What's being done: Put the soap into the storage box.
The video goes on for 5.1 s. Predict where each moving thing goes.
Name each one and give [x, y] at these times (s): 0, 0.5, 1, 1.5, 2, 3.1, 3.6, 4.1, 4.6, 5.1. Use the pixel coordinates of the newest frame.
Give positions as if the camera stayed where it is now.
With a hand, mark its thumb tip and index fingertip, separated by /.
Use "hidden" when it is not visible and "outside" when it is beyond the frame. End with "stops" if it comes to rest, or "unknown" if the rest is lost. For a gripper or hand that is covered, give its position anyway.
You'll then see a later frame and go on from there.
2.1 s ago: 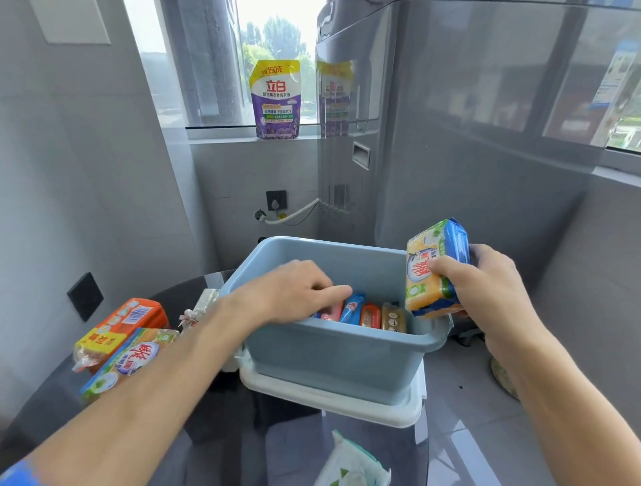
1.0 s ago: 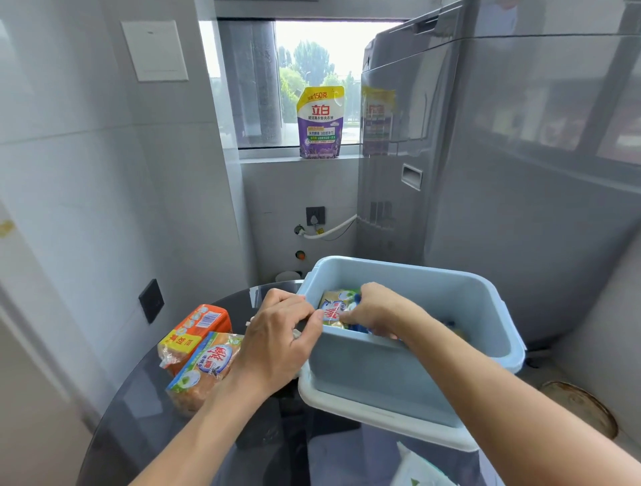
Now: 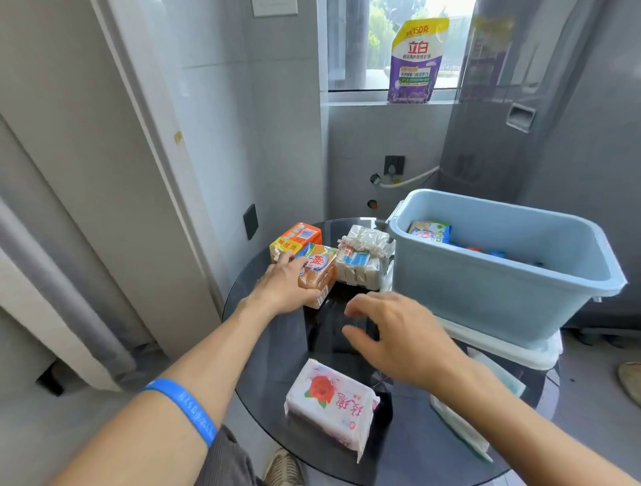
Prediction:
pink and white rose soap pack: [333, 403] [347, 352] [487, 203] [455, 231] [429, 218] [428, 227] [428, 227] [428, 227] [428, 227] hidden
green and white soap pack: [479, 401] [479, 401] [479, 401] [479, 401] [479, 401] [437, 383] [465, 222] [459, 257] [470, 232] [420, 225]
left hand: [322, 290]/[304, 260] [327, 262]/[314, 242] [407, 229]/[410, 227] [416, 227]/[414, 238] [415, 230]/[415, 237] [446, 259]/[401, 256] [441, 251]/[411, 255] [440, 249]/[408, 256] [438, 249]/[411, 255] [415, 230]/[408, 212]
right hand: [339, 342]/[347, 327] [342, 367]/[346, 318] [476, 192]/[482, 209] [443, 232]/[467, 244] [449, 235]/[433, 224] [458, 420]/[447, 354] [483, 252]/[477, 204] [470, 283]/[450, 246] [469, 247]/[472, 214] [420, 240]/[412, 210]

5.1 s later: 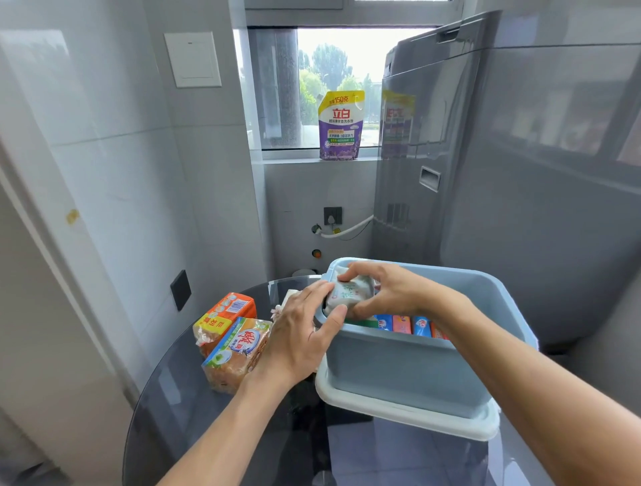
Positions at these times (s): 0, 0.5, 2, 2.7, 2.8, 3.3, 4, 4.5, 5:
green and white soap pack: [350, 293] [351, 295] [362, 283] [362, 283] [362, 283] [360, 282] [418, 255] [445, 257] [437, 261]
amber soap pack with blue and green label: [237, 354] [237, 354] [387, 259] [397, 305] [397, 305] [401, 305] [402, 304] [404, 309] [405, 315]
left hand: [340, 305]/[335, 282] [335, 292]/[331, 274] [376, 239]/[374, 249] [362, 290]/[361, 283] [363, 292]/[363, 285] [372, 295]/[344, 273] [376, 231]/[375, 244] [418, 296]/[397, 282] [415, 290]/[398, 305]
right hand: [348, 314]/[339, 280] [341, 312]/[334, 273] [406, 235]/[390, 248] [399, 299]/[409, 311] [397, 297]/[415, 315] [428, 275]/[426, 285] [425, 277]/[439, 265] [450, 280]/[462, 266] [440, 283]/[450, 268]

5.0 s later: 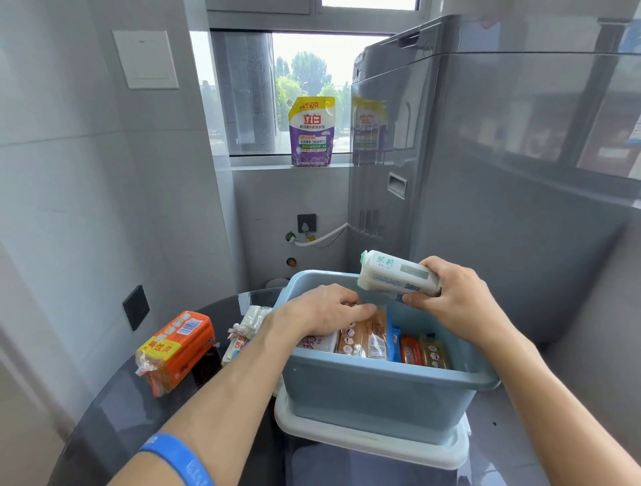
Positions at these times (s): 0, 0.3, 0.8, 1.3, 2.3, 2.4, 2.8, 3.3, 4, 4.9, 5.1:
green and white soap pack: [399, 275] [347, 276] [326, 286] [327, 299] stops
orange soap pack: [175, 351] [175, 351] [175, 351] [175, 351] [181, 299] [195, 266] [399, 277] [423, 325] [404, 335] [361, 297] [355, 293]
left hand: [377, 305]/[361, 322] [313, 302]/[317, 311] [321, 310]/[319, 299] [291, 305]/[302, 296] [179, 287]/[183, 292] [186, 259]/[198, 261] [389, 268]/[401, 273] [423, 351]/[407, 359] [411, 349]/[387, 346] [336, 273]/[343, 277] [340, 286]/[333, 277]
right hand: [404, 298]/[413, 281] [358, 290]/[356, 270] [355, 292]/[333, 282] [361, 289]/[338, 289] [207, 334]/[187, 321] [221, 290]/[206, 272] [401, 239]/[397, 251] [408, 299]/[433, 302] [411, 321]/[417, 322] [365, 270]/[381, 269] [362, 268]/[373, 270]

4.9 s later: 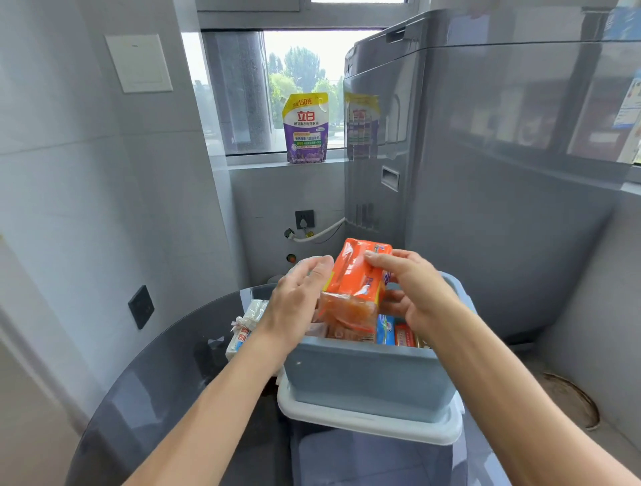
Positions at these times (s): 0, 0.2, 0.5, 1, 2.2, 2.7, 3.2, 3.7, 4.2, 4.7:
pink and white rose soap pack: [316, 329] [316, 329] [311, 323] [305, 314] [373, 278] [383, 291] [375, 279] [391, 280] [391, 298] [414, 310]
orange soap pack: [356, 286] [350, 281] [320, 285] [271, 258] [321, 301] stops
left hand: [330, 263]/[338, 266] [334, 274]/[329, 267] [324, 276]/[305, 259] [259, 248]/[259, 251] [296, 281]/[296, 284] [326, 299]/[326, 279] [326, 309]/[327, 270] [326, 307]/[327, 268] [309, 286]/[320, 285] [287, 348]/[254, 315]
right hand: [359, 259]/[374, 258] [355, 258]/[367, 260] [348, 259]/[356, 253] [312, 328]/[313, 303] [375, 261]/[394, 276] [369, 262]/[394, 278] [387, 282]/[379, 264] [391, 274]/[385, 260] [386, 286]/[378, 265] [324, 287]/[317, 278]

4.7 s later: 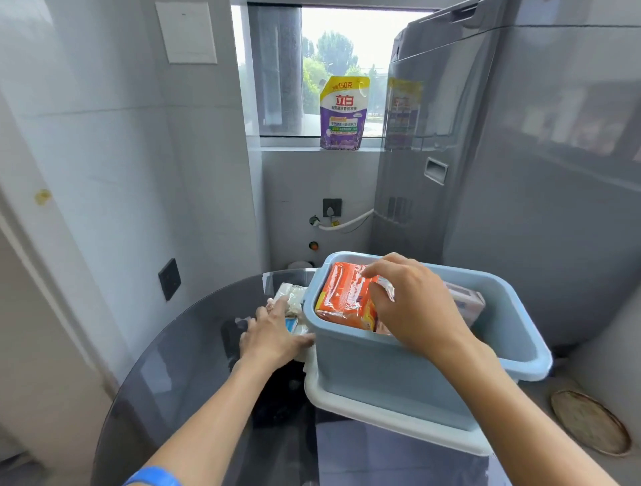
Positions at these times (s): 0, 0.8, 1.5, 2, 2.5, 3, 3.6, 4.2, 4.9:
pink and white rose soap pack: [465, 303] [465, 303] [465, 303] [465, 303] [465, 303] [465, 303] [465, 303] [401, 279] [394, 281]
clear bag of white soap bars: [289, 311] [482, 283] [503, 323] [504, 322] [514, 326] [431, 317] [413, 315] [413, 313] [409, 307]
left hand: [317, 336]/[285, 299] [467, 270]/[445, 257] [484, 346]/[475, 300] [485, 343]/[471, 300] [493, 345]/[476, 304] [409, 336]/[396, 302] [397, 332]/[383, 307] [383, 270]/[393, 272] [370, 279]/[377, 280]
right hand: [368, 277]/[361, 268] [483, 234]/[473, 256] [476, 282]/[460, 293] [492, 340]/[474, 296] [514, 342]/[502, 299] [447, 337]/[433, 289] [435, 337]/[429, 303] [414, 300]/[429, 296] [417, 284]/[437, 295]

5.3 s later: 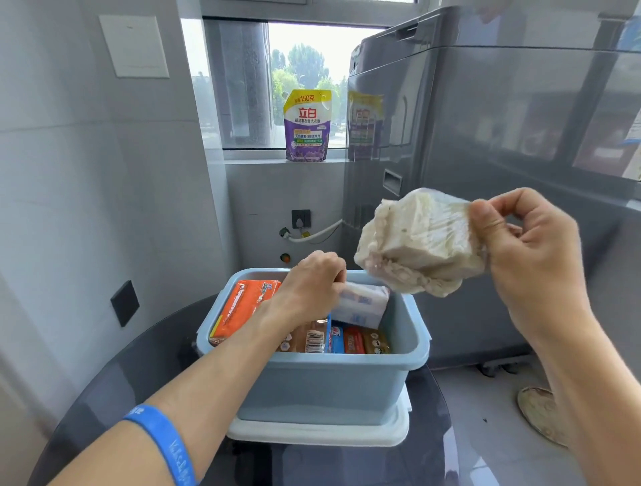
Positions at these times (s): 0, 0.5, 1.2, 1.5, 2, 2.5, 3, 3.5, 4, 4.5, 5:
pink and white rose soap pack: [359, 304] [310, 272] [309, 271] [334, 280] [360, 269] [342, 272] [343, 287] [376, 303] [378, 331] [384, 328] [385, 329]
clear bag of white soap bars: [421, 243] [350, 324] [363, 337] [363, 336] [365, 333] [361, 341] [363, 346] [359, 344] [352, 343] [345, 340] [345, 340]
left hand: [335, 278]/[337, 285] [289, 241]/[288, 249] [286, 240]/[282, 248] [312, 240]/[313, 246] [364, 316]/[343, 313] [358, 308]/[350, 308] [347, 317]/[348, 320] [347, 319]/[342, 321] [333, 316]/[332, 322] [245, 301]/[250, 293] [246, 316]/[248, 291]
right hand: [473, 204]/[475, 226] [374, 325]/[386, 333] [338, 297]/[333, 306] [329, 288]/[336, 270] [364, 281]/[370, 257] [349, 289]/[358, 274] [353, 295]/[357, 282] [381, 309]/[395, 306] [372, 339]/[404, 349] [384, 345]/[371, 340] [388, 347]/[389, 371]

